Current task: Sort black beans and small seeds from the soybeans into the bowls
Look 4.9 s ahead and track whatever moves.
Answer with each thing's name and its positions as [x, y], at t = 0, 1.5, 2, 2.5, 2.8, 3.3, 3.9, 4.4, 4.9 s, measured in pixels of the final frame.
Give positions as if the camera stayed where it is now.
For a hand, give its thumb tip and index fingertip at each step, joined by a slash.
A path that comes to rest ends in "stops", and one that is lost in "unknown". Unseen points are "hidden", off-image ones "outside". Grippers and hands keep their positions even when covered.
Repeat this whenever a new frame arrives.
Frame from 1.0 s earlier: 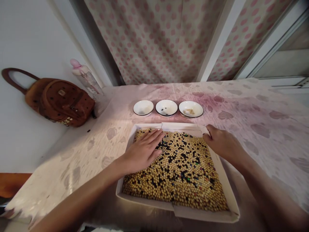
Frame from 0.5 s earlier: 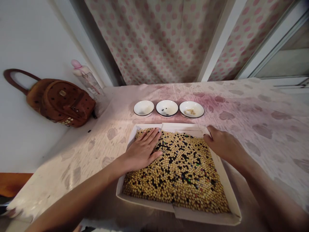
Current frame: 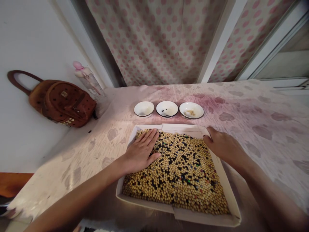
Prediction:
left hand: [160, 154]/[160, 132] [166, 136]/[166, 141] stops
right hand: [207, 135]/[207, 136] [187, 133]/[185, 137] [188, 133]/[185, 137] [190, 130]/[185, 132] [194, 132]/[190, 136] [198, 135]/[196, 141] [194, 134]/[194, 139] [199, 134]/[196, 138] [199, 134]/[196, 137]

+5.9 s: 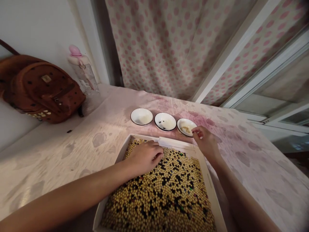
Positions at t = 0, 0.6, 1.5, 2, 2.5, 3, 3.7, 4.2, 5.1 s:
small pale seed: hidden hidden hidden [191, 145] [194, 132] hidden hidden hidden hidden
left hand: [162, 154]/[161, 158] [161, 154]/[161, 158] [162, 154]/[162, 158] [162, 154]/[162, 157] [162, 154]/[162, 158] [161, 154]/[162, 158] [162, 154]/[162, 158] [166, 153]/[167, 155] [177, 150]/[176, 152]
right hand: [195, 133]/[193, 132] [194, 144]/[189, 144] [189, 152]/[187, 156] [194, 147]/[193, 150] [196, 136]/[195, 133] [200, 140]/[197, 138] [189, 152]/[185, 156] [197, 146]/[190, 145] [193, 145]/[187, 144]

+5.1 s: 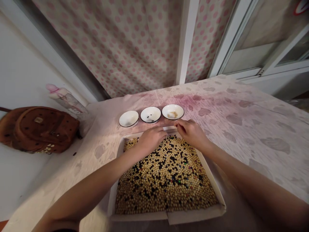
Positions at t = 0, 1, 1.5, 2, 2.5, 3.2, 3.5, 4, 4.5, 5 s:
black bean: hidden hidden hidden hidden [174, 132] [145, 115] hidden hidden hidden hidden
left hand: [166, 135]/[167, 138] [170, 133]/[173, 135] [170, 133]/[172, 135] [170, 134]/[172, 135] [170, 134]/[172, 136] [144, 116]/[146, 116] [163, 124]/[166, 125] [174, 133]/[175, 136] [173, 132]/[173, 133] [174, 132]/[173, 131]

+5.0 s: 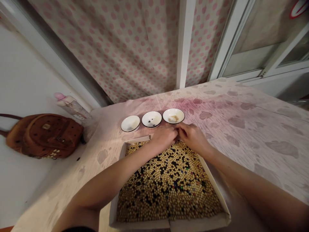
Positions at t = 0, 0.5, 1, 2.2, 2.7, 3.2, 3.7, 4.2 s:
left hand: [175, 137]/[174, 135] [148, 124]/[149, 124] [145, 124]/[147, 124] [178, 139]/[179, 140] [181, 139]/[180, 138] [179, 139]/[179, 138] [179, 139]/[177, 137] [179, 140]/[177, 136]

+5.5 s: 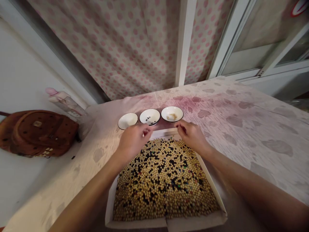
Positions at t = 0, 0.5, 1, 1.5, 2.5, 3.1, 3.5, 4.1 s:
left hand: [150, 131]/[152, 133] [154, 143]/[157, 145] [155, 144]/[157, 146] stops
right hand: [180, 127]/[175, 128] [177, 132]/[172, 136] [173, 136]/[174, 138] [174, 135]/[175, 139] [181, 124]/[176, 123] [181, 135]/[182, 140] [179, 134]/[180, 139] [178, 134]/[179, 139]

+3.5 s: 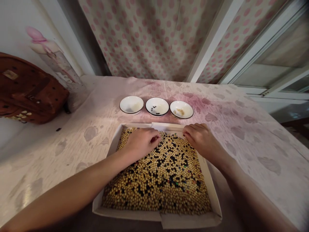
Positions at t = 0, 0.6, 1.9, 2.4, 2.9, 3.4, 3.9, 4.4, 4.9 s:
small pale seed: hidden hidden hidden hidden hidden hidden [181, 127] [188, 114] hidden
right hand: [186, 133]/[185, 137] [184, 132]/[183, 137] [191, 118]/[188, 116] [190, 126]/[184, 127] [186, 133]/[179, 140] [181, 133]/[178, 137] [184, 127]/[181, 130] [191, 116]/[189, 115] [194, 123]/[189, 122]

